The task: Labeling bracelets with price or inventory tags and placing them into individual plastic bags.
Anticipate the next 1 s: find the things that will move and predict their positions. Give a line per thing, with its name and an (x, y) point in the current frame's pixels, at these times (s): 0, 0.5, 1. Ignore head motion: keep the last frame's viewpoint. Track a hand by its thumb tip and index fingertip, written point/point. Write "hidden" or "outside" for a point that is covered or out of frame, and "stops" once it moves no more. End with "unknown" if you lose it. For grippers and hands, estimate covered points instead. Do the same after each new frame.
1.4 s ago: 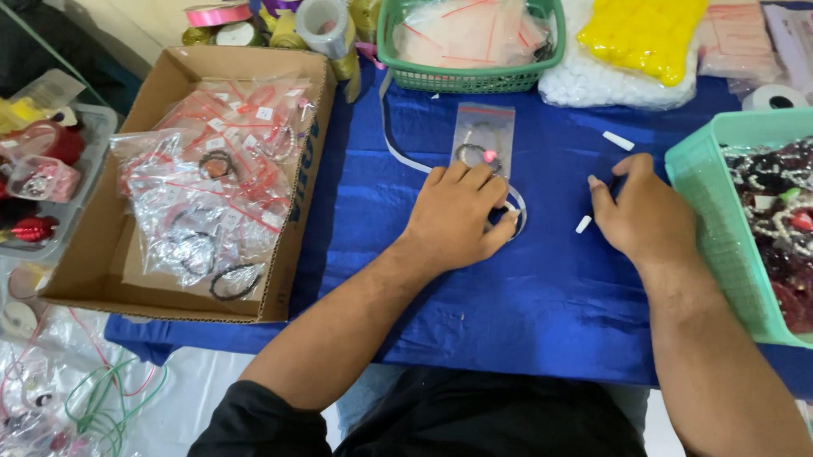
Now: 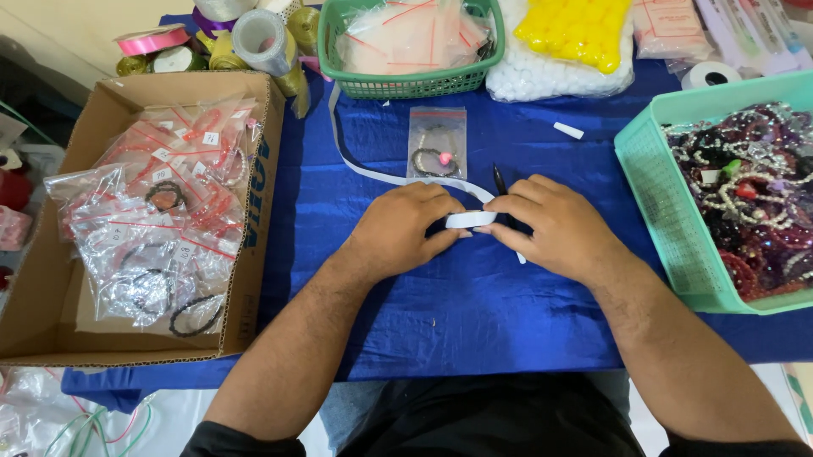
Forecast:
black pen with white end: (508, 216) (511, 207) (552, 223)
right hand: (488, 232)/(489, 213) (492, 236)/(497, 204) (538, 203)/(508, 213)

